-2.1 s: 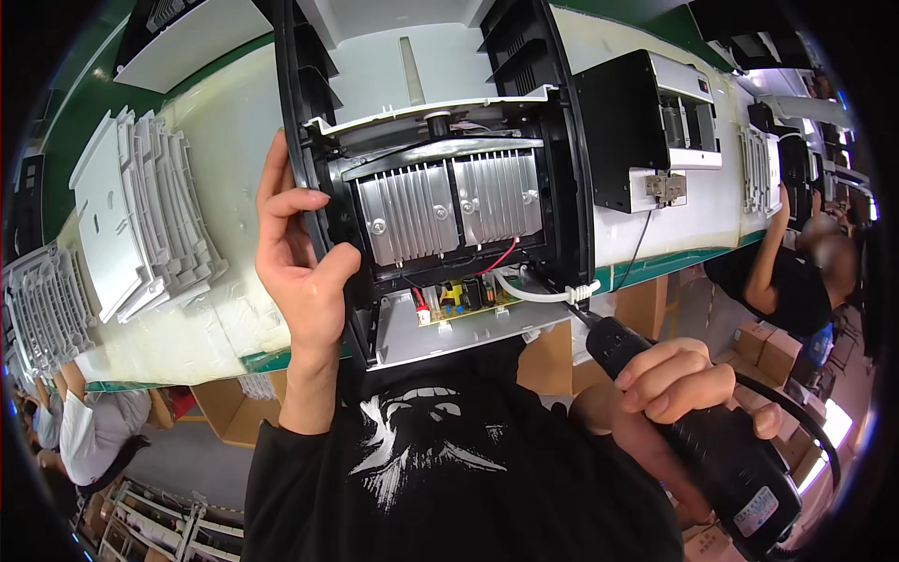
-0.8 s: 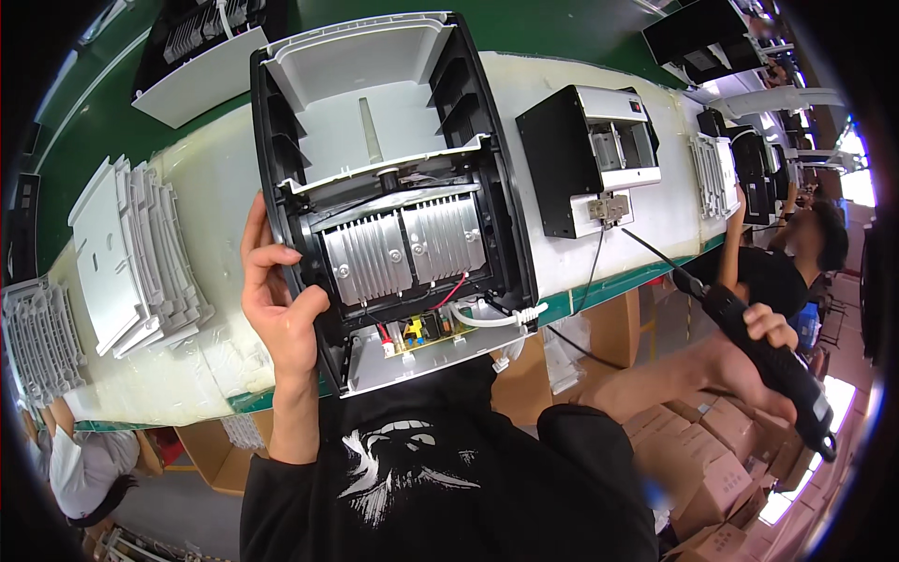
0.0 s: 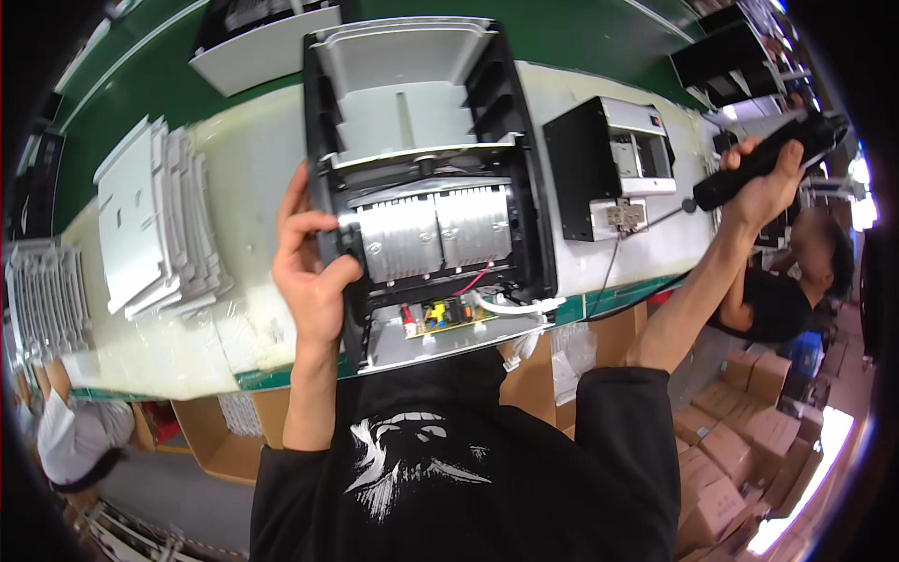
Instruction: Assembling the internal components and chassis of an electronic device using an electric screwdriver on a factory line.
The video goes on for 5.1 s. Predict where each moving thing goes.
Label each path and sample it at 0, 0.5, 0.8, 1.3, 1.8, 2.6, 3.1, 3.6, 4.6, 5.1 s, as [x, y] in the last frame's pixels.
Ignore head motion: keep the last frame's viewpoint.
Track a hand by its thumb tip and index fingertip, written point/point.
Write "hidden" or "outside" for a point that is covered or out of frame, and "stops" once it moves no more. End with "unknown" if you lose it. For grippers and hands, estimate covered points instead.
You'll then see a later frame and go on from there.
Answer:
black and white appliance chassis: [424, 176] [433, 171] [438, 170] [452, 172] [453, 172] [442, 165] [441, 169] [448, 174] [407, 173] [422, 177]
black electric screwdriver: [761, 162] [799, 375] [687, 482] [468, 466] [476, 463] [407, 435] [439, 438] [737, 420] [758, 154] [817, 277]
left hand: [350, 264]/[336, 226] [303, 144]/[302, 114] [312, 136]/[313, 112] [322, 136]/[323, 111] [322, 137]/[323, 110] [327, 135]/[324, 109] [324, 134]/[324, 109] [325, 141]/[324, 112] [304, 147]/[304, 131] [364, 264]/[313, 169]

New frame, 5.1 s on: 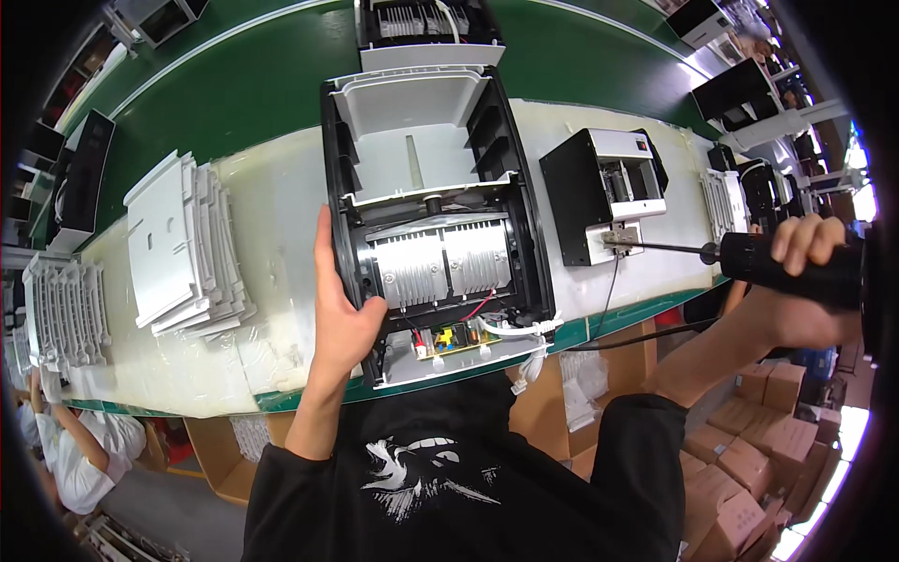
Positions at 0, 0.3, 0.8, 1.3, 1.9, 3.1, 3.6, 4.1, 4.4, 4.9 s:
black and white appliance chassis: [430, 214] [430, 250] [427, 259] [426, 257] [424, 259] [426, 255] [422, 260] [422, 261] [423, 260] [438, 243]
black electric screwdriver: [801, 267] [783, 210] [727, 174] [654, 179] [630, 195] [767, 260] [766, 350] [767, 265] [736, 160] [786, 230]
left hand: [379, 292]/[334, 206] [362, 339]/[328, 245] [362, 351]/[330, 264] [360, 353]/[322, 264] [358, 356]/[318, 268] [364, 349]/[325, 262] [351, 355]/[316, 266] [350, 357]/[312, 266] [352, 355]/[315, 264] [369, 330]/[339, 240]

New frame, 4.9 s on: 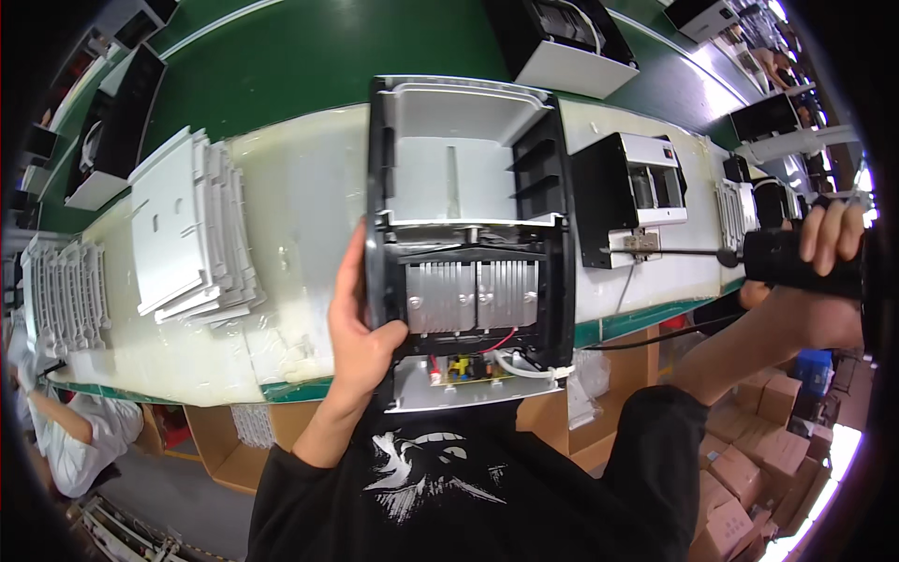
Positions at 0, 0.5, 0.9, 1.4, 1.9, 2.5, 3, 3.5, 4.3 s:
black and white appliance chassis: [471, 239] [477, 240] [475, 246] [467, 237] [462, 248] [463, 249] [461, 244] [458, 246] [444, 289]
black electric screwdriver: [812, 261] hidden outside [305, 2] [273, 77] [255, 111] [266, 104] [261, 130] [796, 274]
left hand: [393, 326]/[365, 229] [402, 322]/[377, 223] [399, 324]/[373, 224] [393, 329]/[364, 247] [384, 336]/[371, 271] [381, 338]/[370, 271] [384, 339]/[369, 264] [383, 341]/[361, 259] [327, 302]/[363, 213]

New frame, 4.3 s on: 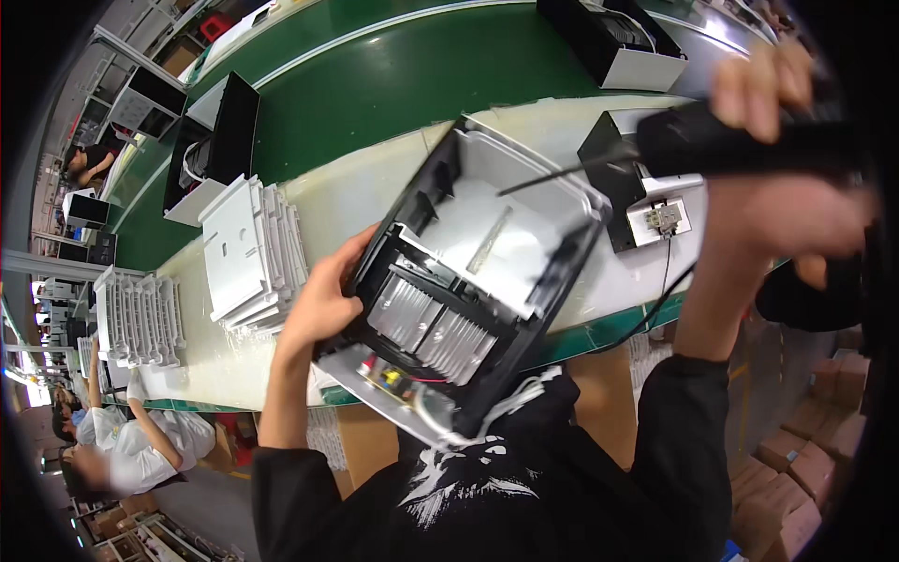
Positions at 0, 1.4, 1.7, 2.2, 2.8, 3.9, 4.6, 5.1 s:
black and white appliance chassis: [461, 284] [494, 236] [485, 230] stops
black electric screwdriver: [744, 140] [722, 87] [819, 275] [808, 328] [725, 310] [709, 310] [831, 361] [808, 266]
left hand: [360, 304]/[382, 228] [501, 151]/[517, 125] [438, 326]/[393, 251] [424, 299]/[388, 224] [429, 305]/[393, 224] [429, 301]/[389, 224] [427, 309]/[391, 232] [426, 309]/[385, 233]

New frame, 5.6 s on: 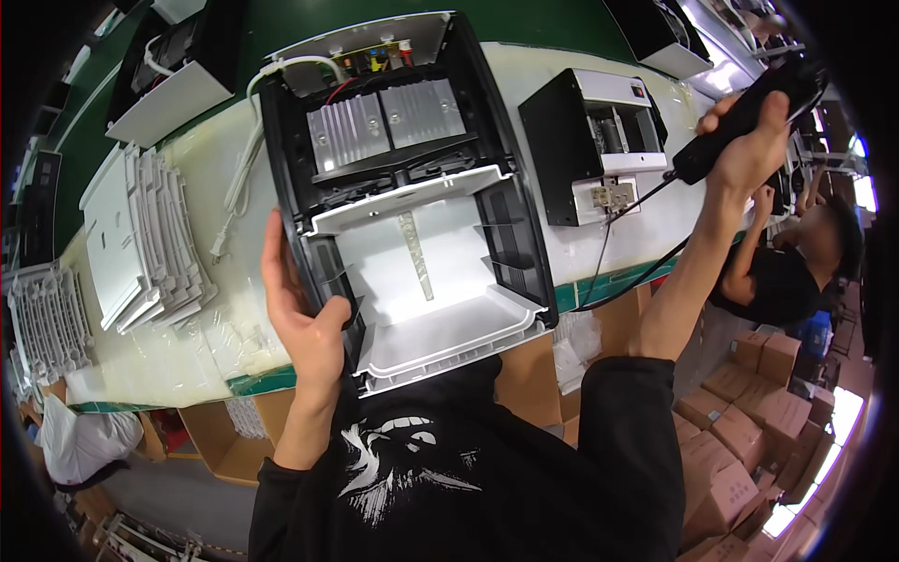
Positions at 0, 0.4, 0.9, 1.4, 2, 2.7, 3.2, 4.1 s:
black and white appliance chassis: [405, 194] [392, 201] [391, 208] [386, 208] [380, 209] [375, 213] [387, 205] [408, 196]
black electric screwdriver: [744, 119] [814, 346] outside [486, 508] [441, 492] [411, 483] [717, 431] [652, 200]
left hand: [335, 303]/[281, 214] [335, 284]/[282, 188] [345, 274]/[293, 191] unknown

